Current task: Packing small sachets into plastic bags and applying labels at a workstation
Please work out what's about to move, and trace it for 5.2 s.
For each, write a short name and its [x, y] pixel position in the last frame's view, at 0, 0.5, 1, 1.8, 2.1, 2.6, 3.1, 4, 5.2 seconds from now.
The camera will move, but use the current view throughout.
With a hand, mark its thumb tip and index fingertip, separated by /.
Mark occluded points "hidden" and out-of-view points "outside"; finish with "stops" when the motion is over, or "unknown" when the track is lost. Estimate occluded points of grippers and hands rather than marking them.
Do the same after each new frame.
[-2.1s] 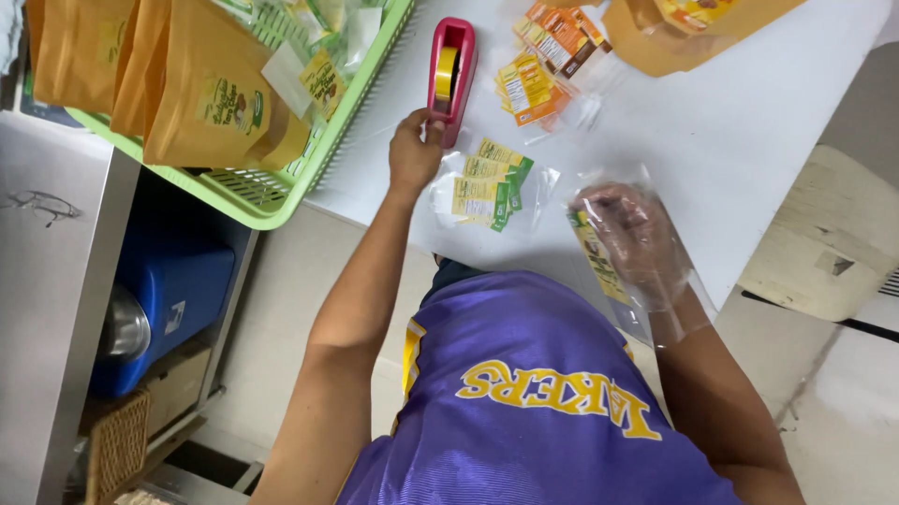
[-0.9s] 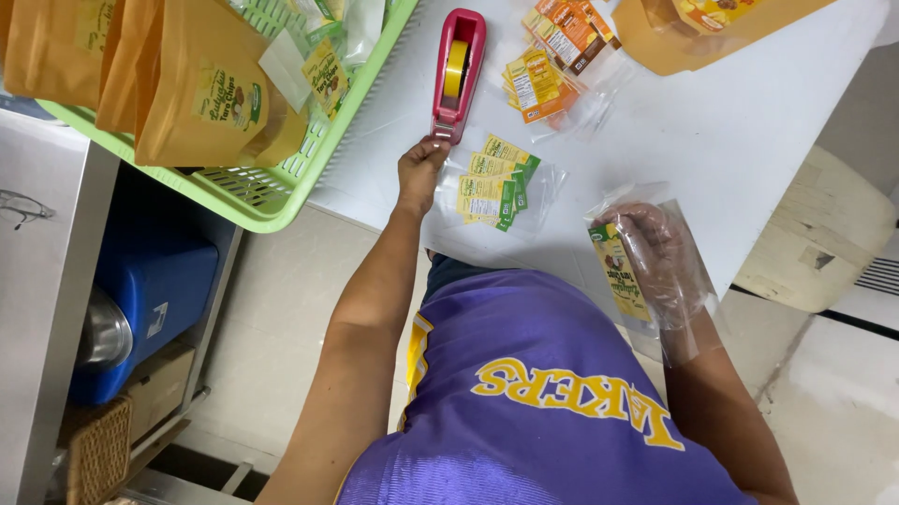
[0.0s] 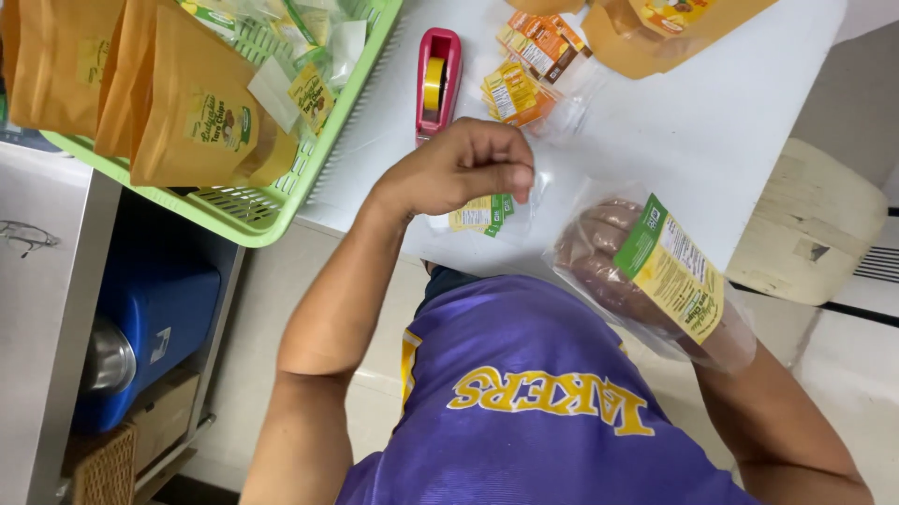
clear plastic bag with yellow-green label: [657, 274] [681, 300] [685, 292] [621, 245] [569, 224] outside stops
clear plastic bag with yellow-green label: [475, 215] [475, 215] [475, 215] [475, 215] [475, 215] [475, 215] [478, 207] [568, 236] [618, 137]
piece of clear tape: [539, 182] [616, 241] [597, 249] hidden hidden hidden hidden hidden hidden
left hand: [535, 183]/[534, 186] [612, 249]/[590, 252] [598, 255]/[572, 258] [570, 225]/[582, 171] [514, 206]/[521, 140] [359, 81]/[361, 94] [447, 210]/[419, 192] [543, 212]/[552, 208] [531, 149]/[528, 165]
right hand: [597, 280]/[606, 270] [695, 276]/[682, 258] [669, 253]/[667, 251] [549, 238]/[547, 235] [549, 247]/[537, 235] [605, 228]/[601, 215] [593, 236]/[591, 227] [574, 211]/[568, 205] [638, 159]/[659, 165]

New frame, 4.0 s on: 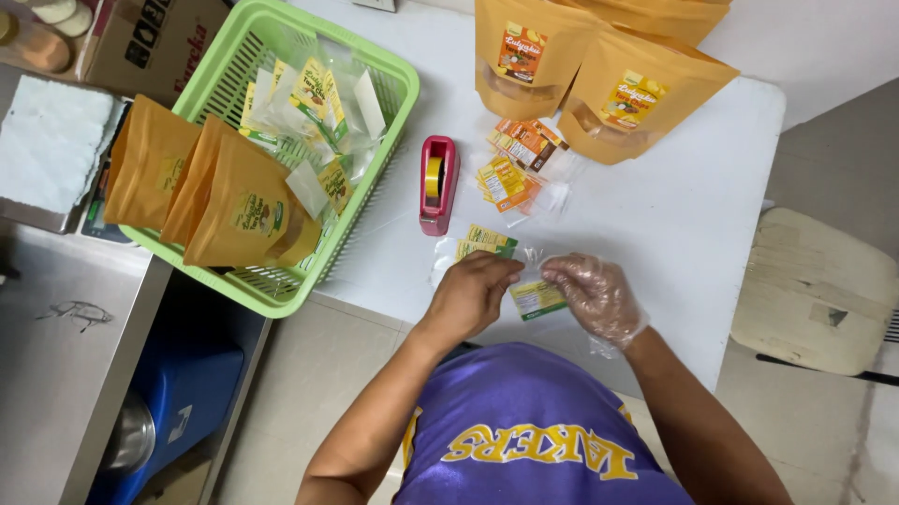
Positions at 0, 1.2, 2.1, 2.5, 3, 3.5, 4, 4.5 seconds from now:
clear plastic bag with yellow-green label: [534, 292] [553, 207] [548, 191] [588, 240] [577, 265] [599, 271] [602, 275] [614, 274]
left hand: [517, 274]/[525, 270] [499, 222]/[498, 234] [572, 259]/[563, 261] [610, 324]/[571, 244] [591, 259]/[554, 239] [531, 218]/[542, 191] [533, 210]/[551, 203] [543, 220]/[557, 212]
right hand: [546, 273]/[541, 268] [596, 227]/[614, 231] [567, 205]/[567, 179] [548, 215]/[584, 180] [548, 230]/[544, 210] [522, 258]/[539, 230] [552, 260]/[544, 247] [561, 250]/[543, 245]

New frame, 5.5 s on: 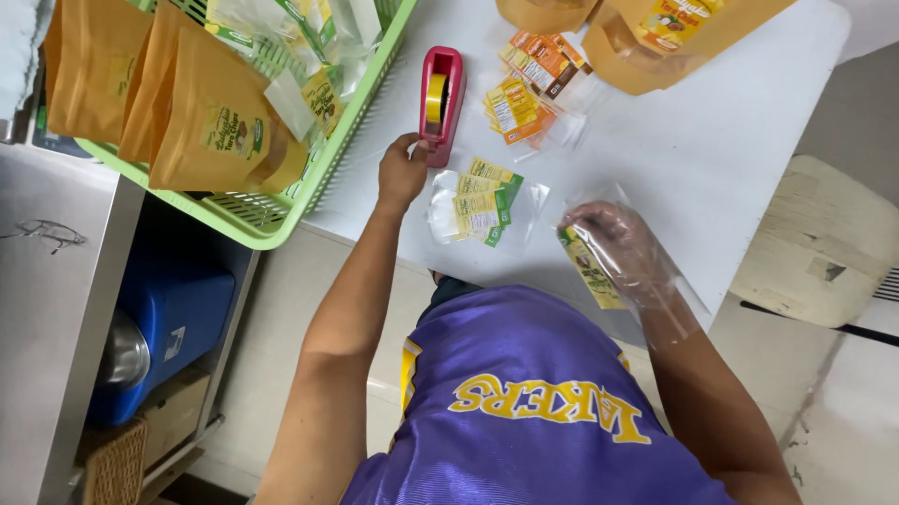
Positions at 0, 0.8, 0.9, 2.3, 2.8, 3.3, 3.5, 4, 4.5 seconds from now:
clear plastic bag with yellow-green label: [621, 267] [604, 272] [598, 273] [631, 268] [657, 308] [670, 313] [677, 311] [634, 265] [273, 16]
piece of clear tape: hidden hidden hidden [428, 182] [553, 212] [588, 242] [588, 250] hidden hidden
left hand: [427, 144]/[422, 139] [425, 151]/[429, 151] [427, 151]/[427, 154] [419, 181]/[420, 182] [546, 227]/[541, 233] [583, 248]/[562, 255] [580, 257]/[561, 258] [559, 233]/[572, 187] [283, 47]/[318, 33]
right hand: [573, 231]/[565, 219] [570, 226]/[558, 222] [562, 228]/[548, 228] [554, 235]/[550, 222] [598, 276]/[592, 268] [608, 284]/[606, 272] [605, 281]/[603, 268] [570, 270]/[567, 254] [628, 208]/[616, 200]

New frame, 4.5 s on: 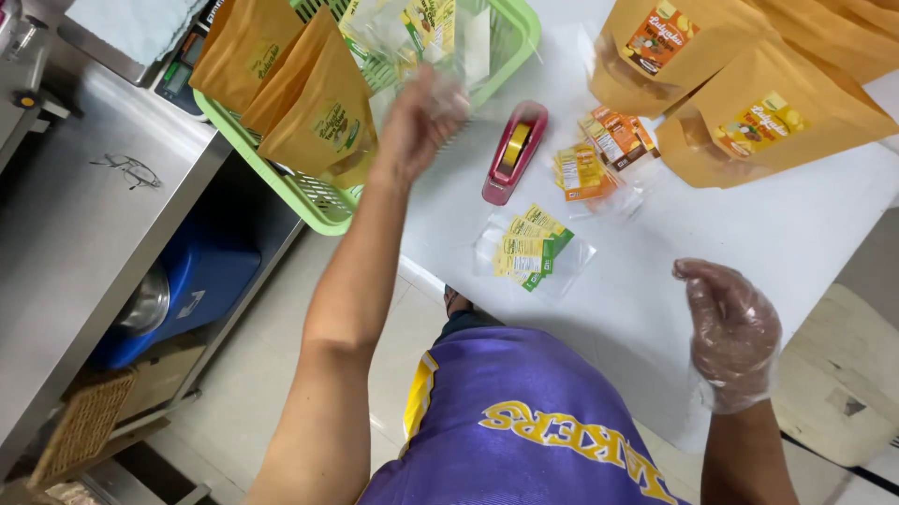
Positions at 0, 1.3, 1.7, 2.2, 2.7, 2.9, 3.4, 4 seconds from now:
clear plastic bag with yellow-green label: [520, 261] [597, 262] [623, 213] [592, 216] [629, 205] [617, 196] [653, 204] [684, 268]
left hand: [427, 66]/[451, 62] [589, 250]/[602, 239] [625, 250]/[619, 246] [664, 280]/[659, 265] [593, 214]/[580, 227] [612, 235]/[603, 237] [655, 291]/[644, 292] [716, 278]/[674, 242]
right hand: [696, 279]/[687, 268] [610, 261]/[617, 254] [660, 250]/[677, 234] [644, 257]/[644, 243] [665, 252]/[673, 248] [620, 271]/[612, 255] [650, 211]/[657, 185] [691, 249]/[664, 184]

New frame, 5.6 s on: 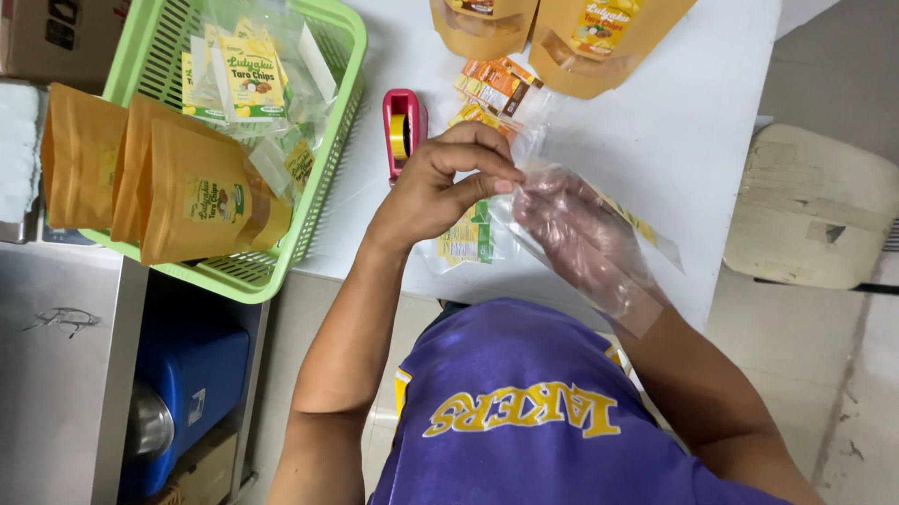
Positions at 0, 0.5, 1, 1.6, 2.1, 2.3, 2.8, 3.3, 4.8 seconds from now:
clear plastic bag with yellow-green label: [597, 236] [583, 228] [595, 239] [579, 276] [583, 277] [575, 274] [576, 271] [580, 270] [538, 264]
piece of clear tape: hidden hidden hidden hidden hidden hidden [406, 195] [435, 200] hidden
left hand: [515, 186]/[520, 179] [512, 157]/[528, 137] [517, 187]/[539, 178] [399, 174]/[390, 168] [403, 183]/[405, 180] [405, 193]/[406, 192] [407, 199]/[411, 198] [433, 195]/[434, 196] [472, 277]/[488, 206]
right hand: [563, 199]/[553, 187] [541, 207]/[523, 198] [532, 216]/[532, 206] [527, 251]/[519, 239] [542, 243]/[537, 232] [535, 240]/[528, 232] [539, 241]/[530, 232] [521, 259]/[519, 251] [475, 277]/[471, 265]

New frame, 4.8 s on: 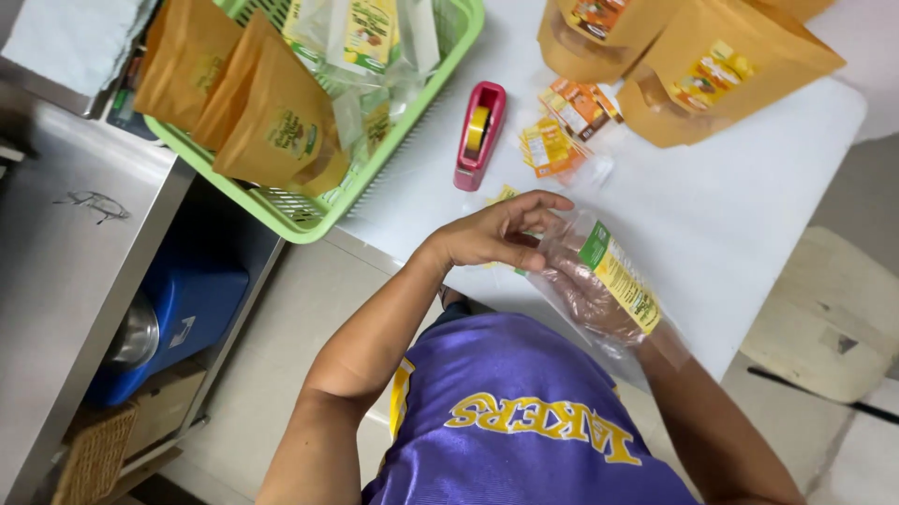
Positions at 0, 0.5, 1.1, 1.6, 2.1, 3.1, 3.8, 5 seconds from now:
clear plastic bag with yellow-green label: [607, 278] [342, 0] [369, 34] stops
clear plastic bag with yellow-green label: [504, 247] [504, 247] [504, 247] [503, 246] [525, 204] [595, 241] [621, 199] [609, 181]
left hand: [544, 271]/[572, 210] outside/[297, 11] [418, 150]/[416, 153] [478, 237]/[457, 205] [486, 216]/[483, 210] [541, 238]/[547, 240] [609, 227]/[597, 220] [602, 224]/[584, 225]
right hand: [541, 273]/[540, 260] [592, 246]/[588, 233] [532, 247]/[530, 240] [567, 281]/[565, 274] [576, 270]/[581, 260] [641, 229]/[745, 194] [630, 229]/[655, 220] [646, 213]/[647, 212]

